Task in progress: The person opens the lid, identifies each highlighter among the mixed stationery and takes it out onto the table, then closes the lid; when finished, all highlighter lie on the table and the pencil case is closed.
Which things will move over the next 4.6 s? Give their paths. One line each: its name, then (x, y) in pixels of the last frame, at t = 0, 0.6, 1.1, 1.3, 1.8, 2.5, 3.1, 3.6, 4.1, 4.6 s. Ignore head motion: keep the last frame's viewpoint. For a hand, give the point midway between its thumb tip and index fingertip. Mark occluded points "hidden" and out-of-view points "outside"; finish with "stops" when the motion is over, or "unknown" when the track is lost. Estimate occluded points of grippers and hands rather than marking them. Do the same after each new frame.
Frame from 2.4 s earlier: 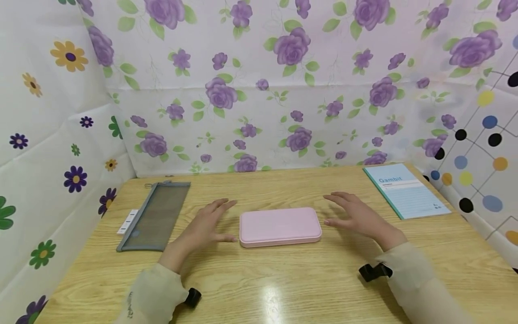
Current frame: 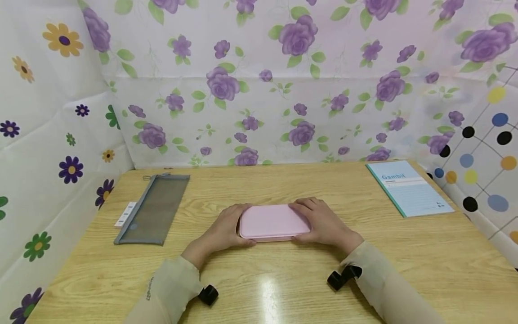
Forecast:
right hand: (287, 219) (287, 219) (287, 219) (289, 219) (288, 217) (295, 209) (301, 197) (303, 186) (303, 179) (303, 179)

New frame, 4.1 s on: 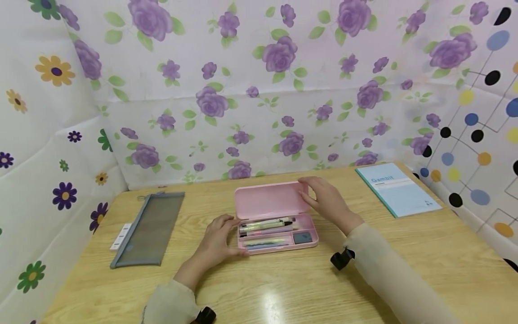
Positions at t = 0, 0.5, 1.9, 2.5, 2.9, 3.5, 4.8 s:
right hand: (295, 187) (295, 187) (291, 199) (293, 194) (298, 193) (300, 201) (286, 225)

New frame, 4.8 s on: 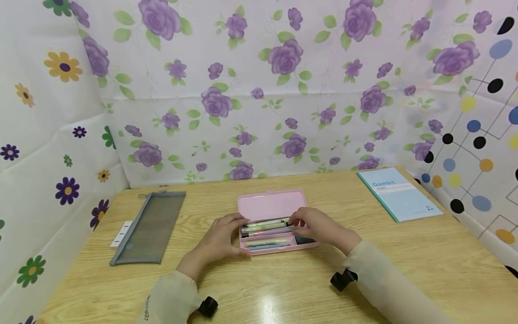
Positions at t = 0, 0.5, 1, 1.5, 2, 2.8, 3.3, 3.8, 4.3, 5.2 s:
purple-pink highlighter: (270, 232) (270, 232) (270, 233) (272, 231) (277, 222) (302, 206) (320, 204) (331, 206) (334, 211) (336, 213)
right hand: (288, 226) (285, 229) (285, 229) (286, 227) (293, 220) (313, 203) (330, 202) (341, 206) (344, 209) (342, 212)

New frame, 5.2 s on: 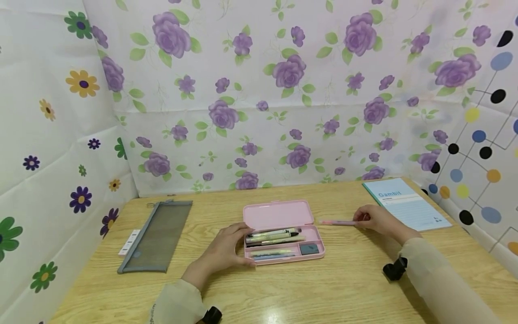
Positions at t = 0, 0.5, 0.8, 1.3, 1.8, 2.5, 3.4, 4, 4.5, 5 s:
pale yellow highlighter: (271, 237) (271, 237) (271, 237) (271, 237) (271, 237) (271, 237) (269, 237) (270, 238) (272, 234) (279, 227)
right hand: (348, 222) (347, 217) (342, 210) (325, 206) (304, 214) (283, 231) (278, 236) (279, 236) (283, 231) (294, 225)

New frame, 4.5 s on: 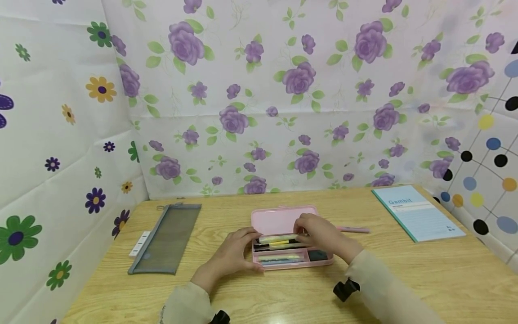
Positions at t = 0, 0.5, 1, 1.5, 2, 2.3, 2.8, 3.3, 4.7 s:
pale yellow highlighter: (280, 238) (288, 231) (306, 224) (323, 223) (338, 224) (346, 227) (351, 233) stops
right hand: (292, 236) (303, 229) (317, 224) (333, 222) (348, 224) (356, 228) (360, 232) stops

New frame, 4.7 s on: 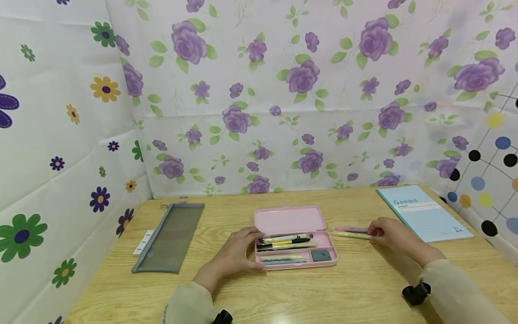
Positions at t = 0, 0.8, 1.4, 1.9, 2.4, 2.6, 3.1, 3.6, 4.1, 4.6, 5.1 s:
pale green-blue highlighter: (283, 238) (283, 238) (283, 238) (283, 238) (283, 238) (283, 238) (283, 239) (283, 239) (283, 239) (284, 240) (294, 233)
right hand: (363, 236) (354, 221) (335, 218) (313, 223) (297, 231) (295, 233) (294, 237) (294, 237) (296, 237) (297, 237) (306, 233)

